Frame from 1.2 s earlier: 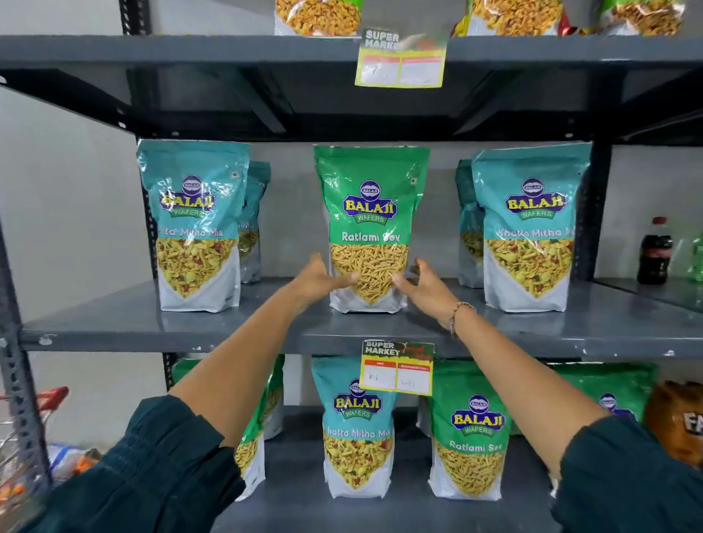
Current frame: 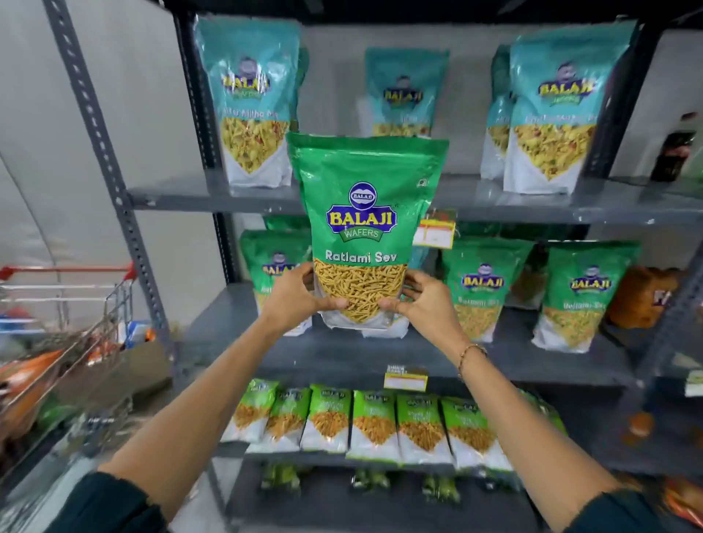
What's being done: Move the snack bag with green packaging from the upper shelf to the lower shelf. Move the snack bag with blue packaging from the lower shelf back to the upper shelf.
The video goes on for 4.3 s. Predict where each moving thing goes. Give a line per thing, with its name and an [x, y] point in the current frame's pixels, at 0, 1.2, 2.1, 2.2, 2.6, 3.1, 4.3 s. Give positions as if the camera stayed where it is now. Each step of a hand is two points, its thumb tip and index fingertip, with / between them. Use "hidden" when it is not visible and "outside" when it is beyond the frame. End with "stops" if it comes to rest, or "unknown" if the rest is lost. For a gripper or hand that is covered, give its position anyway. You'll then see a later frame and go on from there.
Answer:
green Balaji Ratlami Sev snack bag: [362, 231] [323, 288] stops
blue Balaji Khatta Mitha snack bag: [402, 313] [402, 313] [386, 276] [386, 276] [400, 282] [427, 302] [416, 96]
left hand: [348, 309]/[331, 277] [320, 333]/[299, 316] [369, 317]/[356, 300] [367, 321]/[358, 302] [377, 315]/[379, 298] [405, 345]/[395, 322] [398, 166]/[380, 133]
right hand: [377, 302]/[391, 274] [336, 335]/[346, 315] [393, 316]/[408, 302] [393, 313]/[404, 302] [399, 323]/[420, 320] [428, 348]/[450, 331] [427, 162]/[442, 141]

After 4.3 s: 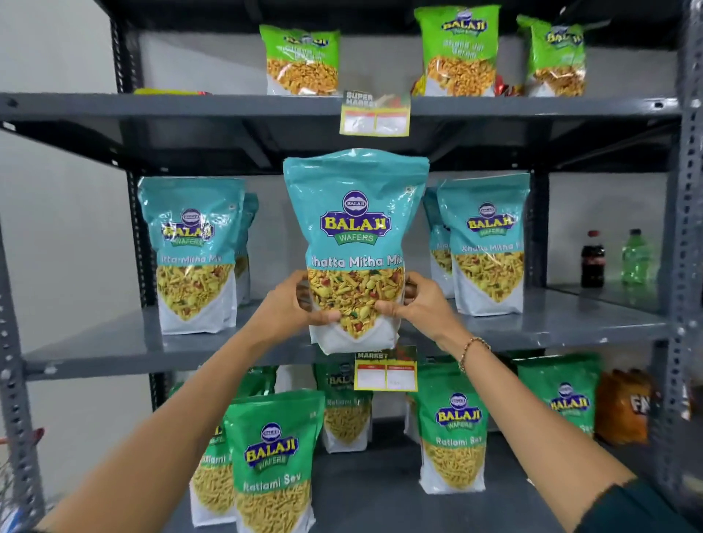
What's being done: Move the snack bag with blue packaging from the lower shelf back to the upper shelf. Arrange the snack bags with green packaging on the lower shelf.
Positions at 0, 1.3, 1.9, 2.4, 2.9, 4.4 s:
green Balaji Ratlami Sev snack bag: [274, 462] [274, 462] [274, 462] [274, 462] [274, 462] [348, 426]
blue Balaji Khatta Mitha snack bag: [355, 248] [355, 252] [355, 251] [357, 313] stops
left hand: [344, 317]/[324, 280] [344, 296]/[328, 279] [320, 269]/[316, 277] [273, 422]/[283, 449] [255, 527]/[228, 497] [339, 487]/[320, 466]
right hand: [374, 307]/[387, 285] [368, 288]/[375, 276] [395, 280]/[385, 275] [323, 461]/[314, 468] outside/[324, 496] [367, 484]/[379, 467]

